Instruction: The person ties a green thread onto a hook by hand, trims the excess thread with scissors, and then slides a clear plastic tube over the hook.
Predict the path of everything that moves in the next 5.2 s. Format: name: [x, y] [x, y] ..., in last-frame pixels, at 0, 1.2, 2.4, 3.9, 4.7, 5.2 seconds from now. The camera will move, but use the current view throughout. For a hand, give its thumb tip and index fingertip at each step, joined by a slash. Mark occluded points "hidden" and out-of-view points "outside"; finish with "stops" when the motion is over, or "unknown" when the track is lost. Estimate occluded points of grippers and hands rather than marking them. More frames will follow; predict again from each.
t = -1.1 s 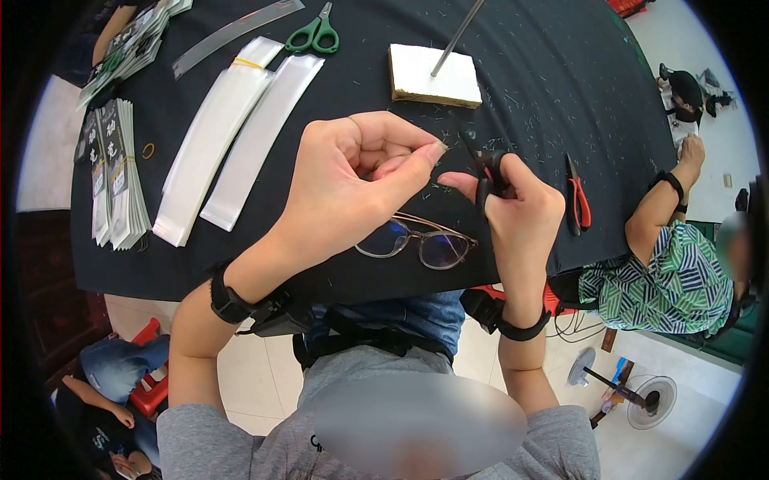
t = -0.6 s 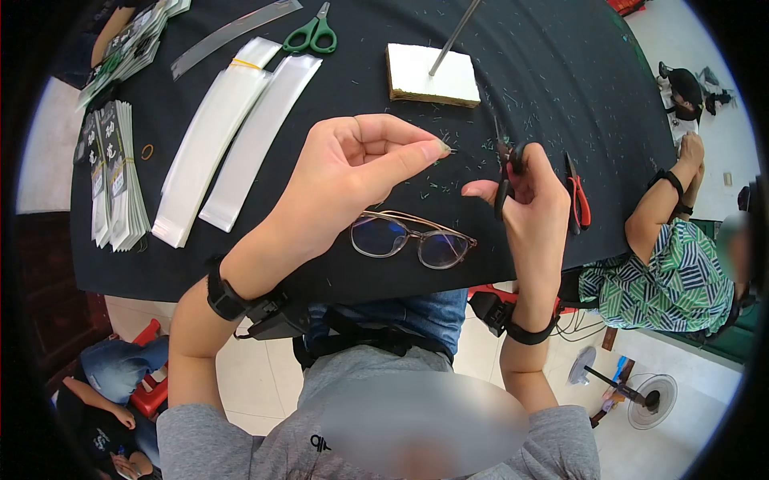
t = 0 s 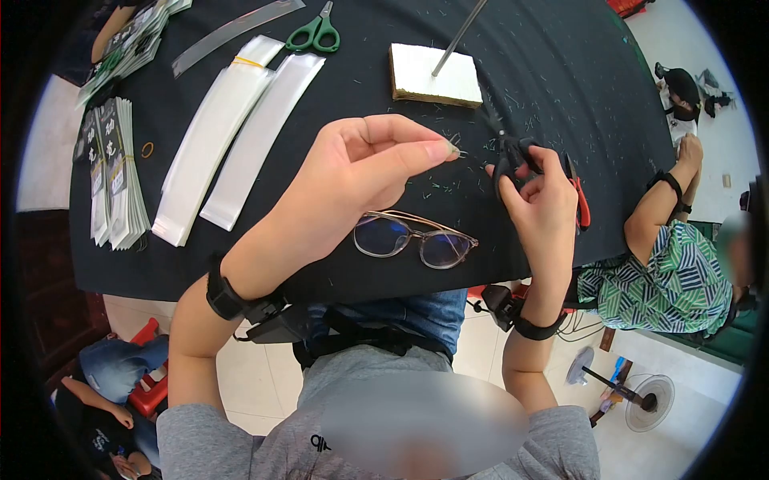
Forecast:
black scissors: [509, 156] [469, 174] [512, 165] [521, 172] stops
small hook with green thread: [459, 152] [446, 152] [465, 169] [513, 182] hidden hidden
left hand: [433, 151]/[443, 154] [435, 165]/[438, 156] [446, 168]/[452, 167] [452, 133]/[482, 128] outside outside
right hand: [498, 175]/[527, 158] [442, 214]/[488, 184] [535, 185]/[543, 173] [523, 193]/[540, 187] unknown

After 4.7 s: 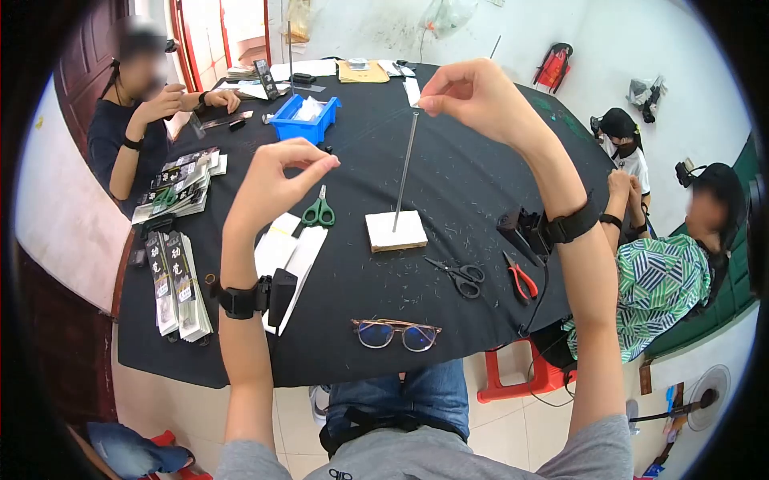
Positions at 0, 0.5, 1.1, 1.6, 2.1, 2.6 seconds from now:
left hand: [329, 161]/[330, 161] [332, 167]/[333, 170] [352, 183]/[354, 187] [388, 200]/[390, 203] stops
right hand: [426, 102]/[430, 102] [419, 112]/[422, 113] [416, 111]/[420, 114] [394, 223]/[418, 214] [308, 265]/[326, 249] [308, 242]/[313, 236]

